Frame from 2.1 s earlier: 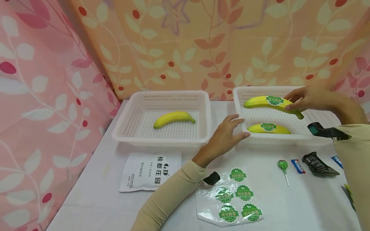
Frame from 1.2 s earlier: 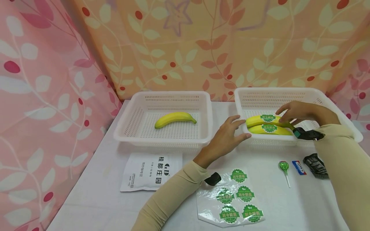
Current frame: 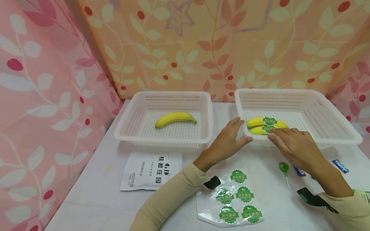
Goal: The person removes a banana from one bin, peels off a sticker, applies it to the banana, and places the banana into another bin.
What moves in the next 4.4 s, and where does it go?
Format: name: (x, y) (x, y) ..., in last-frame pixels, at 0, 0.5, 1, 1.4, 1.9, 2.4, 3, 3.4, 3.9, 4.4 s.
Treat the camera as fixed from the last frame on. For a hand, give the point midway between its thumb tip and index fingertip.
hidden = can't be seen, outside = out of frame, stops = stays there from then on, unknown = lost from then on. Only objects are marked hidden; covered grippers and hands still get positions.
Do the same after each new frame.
left hand: (249, 130) (220, 141) (191, 138) (188, 141) stops
right hand: (270, 135) (270, 135) (270, 135) (267, 132) (217, 114) (182, 112) (181, 111) (182, 115) (183, 122) unknown

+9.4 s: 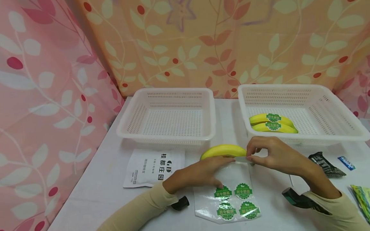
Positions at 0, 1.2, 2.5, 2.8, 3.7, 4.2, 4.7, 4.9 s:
yellow banana: (226, 150) (226, 150) (228, 157) (227, 157) (225, 158) (226, 159) (227, 158) (229, 158)
round green sticker: (241, 158) (229, 155) (225, 155) stops
left hand: (230, 174) (223, 156) (222, 154) (223, 154) (222, 159) (223, 161) (226, 158) (238, 154)
right hand: (248, 161) (235, 156) (232, 156) (225, 159) (227, 160) (227, 161) (232, 161) (235, 163)

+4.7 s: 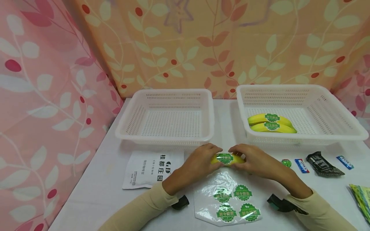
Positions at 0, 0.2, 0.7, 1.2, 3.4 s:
yellow banana: (226, 158) (228, 159) (229, 160) (235, 159) (267, 111)
round green sticker: (225, 158) (225, 157) (227, 159) (235, 157) (268, 110)
left hand: (225, 158) (237, 154) (254, 130) (251, 127) unknown
right hand: (231, 161) (234, 163) (234, 163) (245, 163) unknown

